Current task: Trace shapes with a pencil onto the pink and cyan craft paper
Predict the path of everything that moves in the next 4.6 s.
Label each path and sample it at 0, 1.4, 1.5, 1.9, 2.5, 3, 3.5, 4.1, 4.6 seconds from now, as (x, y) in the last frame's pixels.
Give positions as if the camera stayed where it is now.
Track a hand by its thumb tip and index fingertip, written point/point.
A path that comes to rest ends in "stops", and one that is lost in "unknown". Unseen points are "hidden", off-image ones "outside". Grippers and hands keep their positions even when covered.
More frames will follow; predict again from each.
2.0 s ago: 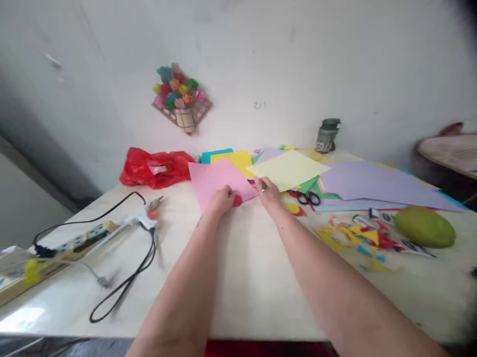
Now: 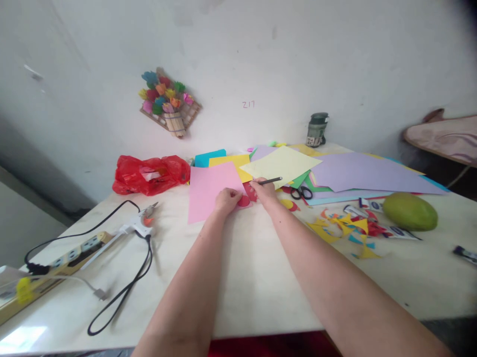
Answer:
black pencil: (268, 181) (257, 175) (257, 175) (262, 175) (260, 176) (258, 178) (256, 178) (252, 178) (247, 179)
left hand: (242, 194)/(239, 200) (238, 195)/(237, 196) (237, 196)/(235, 193) (239, 203)/(237, 199) (239, 203)/(239, 198) (239, 203)/(240, 199) (245, 203)/(230, 188) (244, 201)/(229, 192) (243, 202)/(230, 194)
right hand: (252, 182)/(250, 184) (244, 184)/(245, 188) (245, 183)/(245, 189) (247, 180)/(246, 187) (245, 185)/(247, 187) (244, 188)/(244, 191) (242, 188)/(244, 191) (240, 191)/(241, 193) (237, 194)/(238, 195)

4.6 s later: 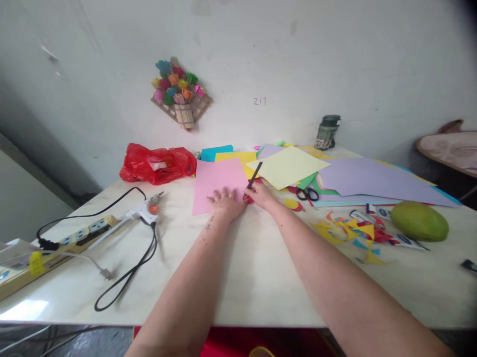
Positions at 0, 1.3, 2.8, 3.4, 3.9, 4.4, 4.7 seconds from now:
left hand: (248, 198)/(235, 190) (248, 198)/(235, 190) (248, 197)/(235, 190) (249, 197)/(235, 191) (250, 197)/(235, 190) (249, 197)/(240, 195) (250, 198)/(242, 197)

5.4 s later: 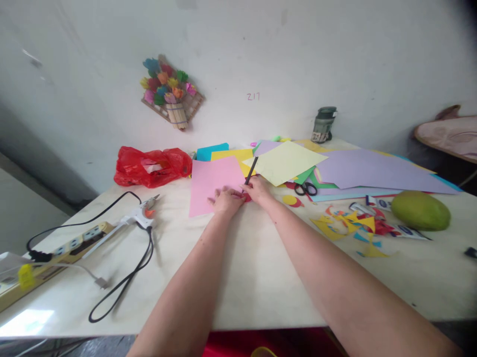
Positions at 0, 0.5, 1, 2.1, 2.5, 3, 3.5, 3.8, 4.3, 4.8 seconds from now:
right hand: (241, 185)/(244, 186) (242, 184)/(245, 187) (243, 184)/(246, 186) (246, 184)/(249, 186) (247, 184)/(249, 185) (250, 183)/(250, 185) (251, 183)/(251, 186) (252, 184)/(252, 186) (253, 185)/(252, 187) (252, 187)/(253, 190)

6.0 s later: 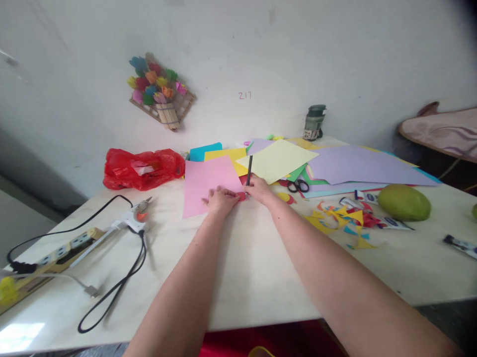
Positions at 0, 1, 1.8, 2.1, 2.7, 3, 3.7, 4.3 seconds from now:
right hand: (244, 187)/(246, 190) (239, 185)/(241, 189) (236, 194)/(239, 194) stops

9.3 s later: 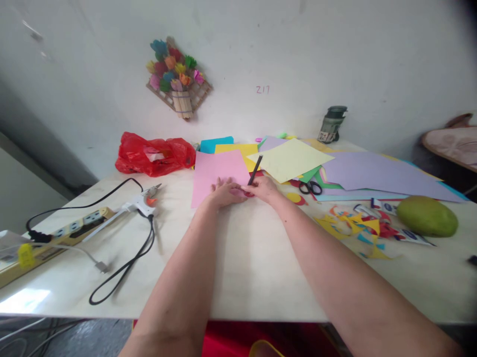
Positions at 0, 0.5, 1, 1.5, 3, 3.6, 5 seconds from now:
red paper circle: (248, 193) (249, 193) (249, 193) hidden (249, 192) (251, 191) (237, 193)
black pencil: (255, 172) (255, 171) (257, 170) (255, 171) (260, 168) (271, 168) (260, 170)
right hand: (243, 187)/(248, 189) (244, 188)/(249, 190) (243, 184)/(247, 186) (241, 184)/(246, 185) (244, 182)/(247, 185) (255, 173)/(255, 176) (243, 178)/(244, 180)

